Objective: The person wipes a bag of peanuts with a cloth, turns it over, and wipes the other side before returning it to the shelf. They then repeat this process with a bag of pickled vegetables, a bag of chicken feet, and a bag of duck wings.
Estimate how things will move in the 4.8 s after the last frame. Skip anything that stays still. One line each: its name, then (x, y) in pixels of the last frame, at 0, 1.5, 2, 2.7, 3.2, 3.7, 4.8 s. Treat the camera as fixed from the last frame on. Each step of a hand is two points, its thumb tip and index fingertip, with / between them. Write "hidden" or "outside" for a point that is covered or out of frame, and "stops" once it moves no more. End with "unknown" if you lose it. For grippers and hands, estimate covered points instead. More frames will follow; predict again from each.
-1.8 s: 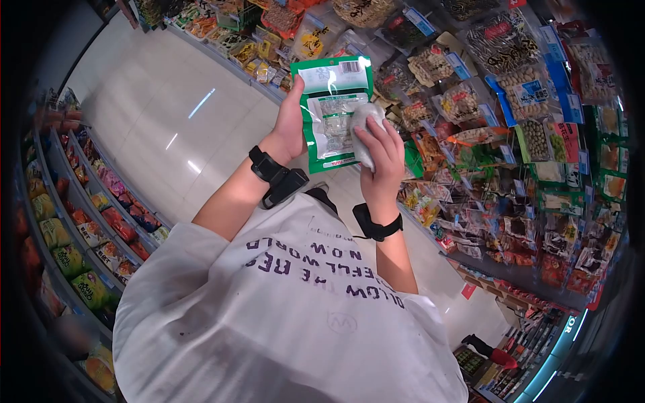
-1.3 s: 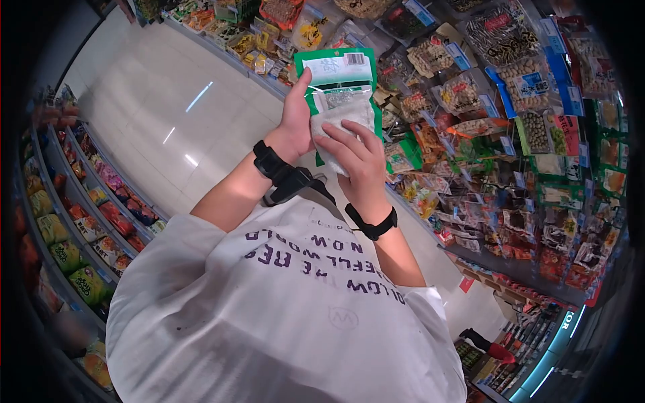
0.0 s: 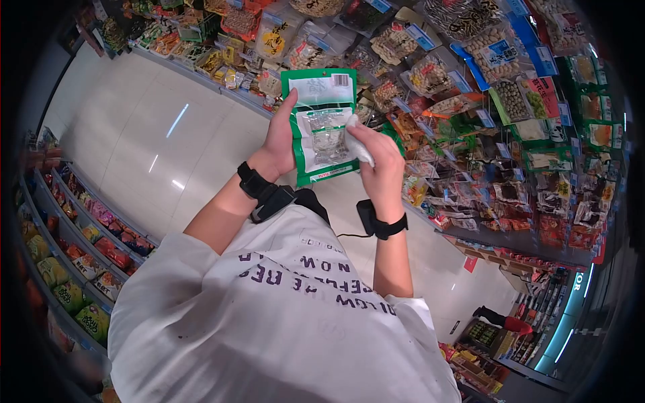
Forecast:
white cleaning cloth: (358, 142) (539, 161) (556, 144) (606, 113) (615, 128) (612, 137) (595, 155)
green snack bag with pale yellow contents: (322, 126) (532, 126) (573, 99) (596, 73) (607, 92) stops
left hand: (299, 90)/(336, 98) (544, 133)/(549, 125) (576, 109)/(581, 105) unknown
right hand: (365, 156)/(353, 130) (533, 157)/(533, 139) (562, 145)/(562, 134) (607, 115)/(612, 108) (616, 130)/(620, 123) (614, 139)/(617, 132) (599, 158)/(600, 151)

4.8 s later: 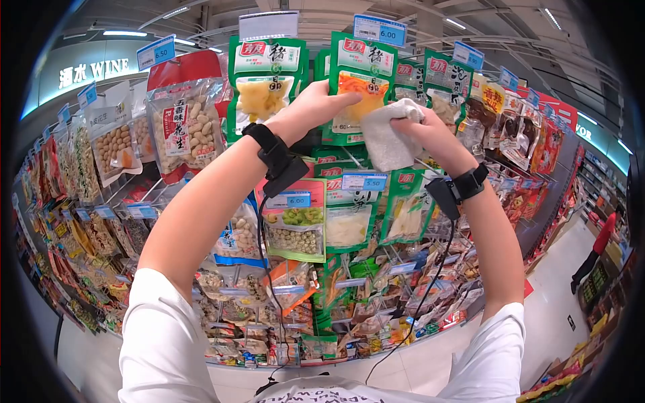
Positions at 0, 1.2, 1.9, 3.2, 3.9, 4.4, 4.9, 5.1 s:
white cleaning cloth: (389, 133) outside outside (382, 397) outside outside outside outside
green snack bag with orange contents: (360, 89) (315, 400) outside outside outside outside stops
left hand: (362, 98)/(355, 95) (315, 401)/(323, 390) outside outside/(347, 393) outside outside stops
right hand: (395, 124)/(387, 116) outside outside (390, 402)/(384, 389) outside outside outside outside

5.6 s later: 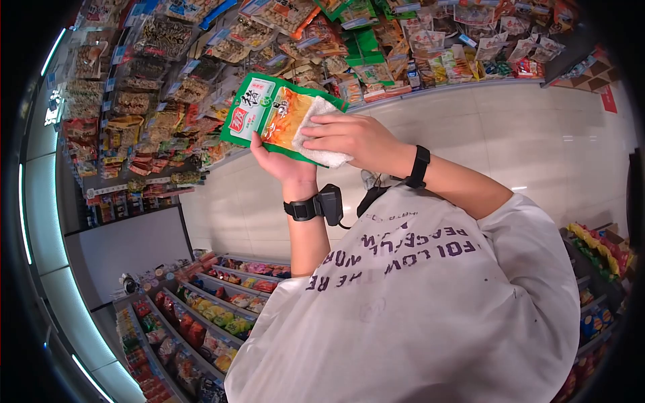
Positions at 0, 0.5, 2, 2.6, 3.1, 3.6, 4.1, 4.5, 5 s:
white cleaning cloth: (322, 132) (317, 117) (343, 102) (327, 96) (313, 135) (290, 166) (257, 175) (208, 154) (219, 128)
green snack bag with orange contents: (281, 119) (319, 117) (315, 116) (310, 145) (311, 158) (291, 153) (233, 145) (209, 146) (214, 121)
left hand: (254, 133)/(269, 106) (284, 122)/(303, 98) (293, 133)/(275, 113) (291, 143)/(296, 127) (288, 160)/(299, 143) (255, 162)/(280, 138) (210, 159)/(218, 138) (196, 158)/(197, 139) (198, 130)/(205, 111)
right hand: (335, 149)/(309, 145) (320, 132)/(300, 122) (324, 130)/(314, 107) (337, 113)/(311, 78) (326, 159)/(301, 149) (300, 188)/(282, 186) (266, 189)/(252, 188) (220, 166)/(202, 163) (227, 140)/(212, 135)

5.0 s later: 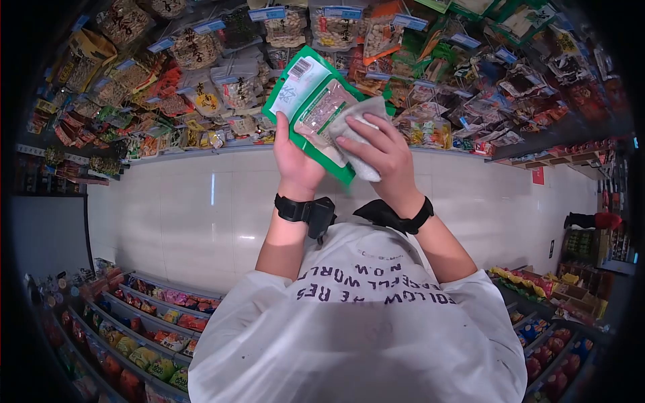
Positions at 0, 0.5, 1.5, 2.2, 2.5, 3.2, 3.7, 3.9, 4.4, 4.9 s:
white cleaning cloth: (361, 135) (406, 124) (536, 93) hidden hidden hidden hidden hidden hidden hidden
green snack bag with orange contents: (324, 114) (366, 93) (509, 44) hidden hidden hidden hidden hidden hidden hidden
left hand: (278, 111)/(313, 91) (333, 82)/(368, 68) (521, 59)/(517, 33) unknown
right hand: (357, 156)/(343, 138) (404, 144)/(394, 127) (534, 84)/(521, 63) unknown

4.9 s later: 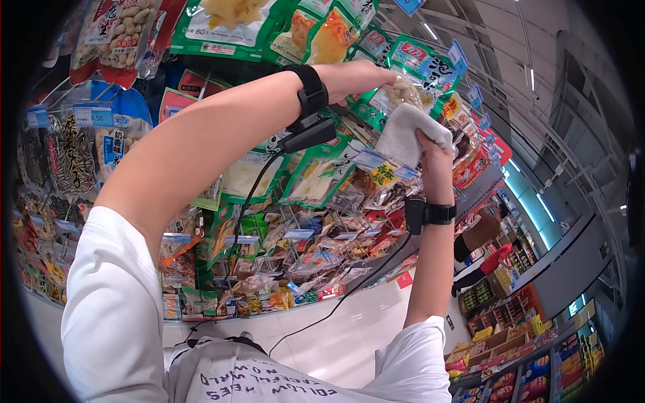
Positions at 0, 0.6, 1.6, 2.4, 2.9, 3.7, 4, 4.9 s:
white cleaning cloth: (410, 134) (429, 136) (289, 311) (287, 337) (325, 346) (383, 323) (369, 330) (354, 334)
green bag of chicken feet: (408, 87) (431, 90) (260, 260) (237, 308) (293, 321) (372, 319) (379, 313) (358, 323)
left hand: (398, 84)/(379, 78) (426, 83)/(413, 86) (251, 273)/(257, 259) (233, 323)/(236, 309) (277, 317)/(277, 304) (354, 321)/(348, 317) (346, 311)/(358, 306) (333, 321)/(330, 310)
right hand: (419, 131)/(421, 121) (439, 135)/(442, 122) (295, 311)/(282, 292) (286, 332)/(277, 320) (331, 344)/(322, 336) (380, 335)/(384, 322) (368, 346)/(369, 343) (355, 343)/(356, 339)

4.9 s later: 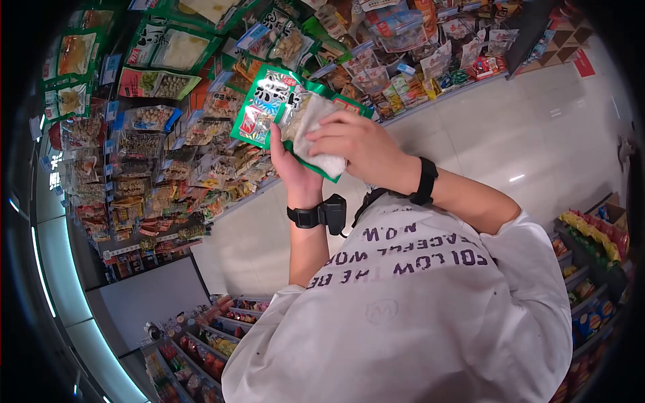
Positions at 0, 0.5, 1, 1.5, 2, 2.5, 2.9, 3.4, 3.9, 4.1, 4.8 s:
white cleaning cloth: (321, 136) (342, 116) (325, 151) (353, 128) (361, 115) (349, 137) (379, 138) (334, 147) (334, 149) (341, 141) (355, 139)
green bag of chicken feet: (297, 120) (297, 119) (314, 125) (312, 138) (291, 138) (317, 121) (327, 153) (347, 146) (346, 145) (337, 148) (291, 138)
left hand: (270, 125)/(291, 105) (267, 127)/(285, 104) (293, 136)/(315, 119) (280, 143)/(297, 125) (260, 145)/(273, 125) (324, 148)/(325, 112) (298, 155)/(315, 145) (347, 158)/(339, 136) (348, 165)/(344, 144) (318, 151)/(328, 135) (263, 156)/(281, 131)
right hand: (336, 150)/(317, 146) (347, 137)/(337, 130) (330, 164)/(317, 150) (361, 128)/(347, 113) (372, 130)/(353, 107) (334, 165)/(324, 115) (355, 163)/(343, 143) (341, 163)/(311, 151) (337, 164)/(312, 150) (351, 152)/(324, 142) (363, 145)/(343, 133)

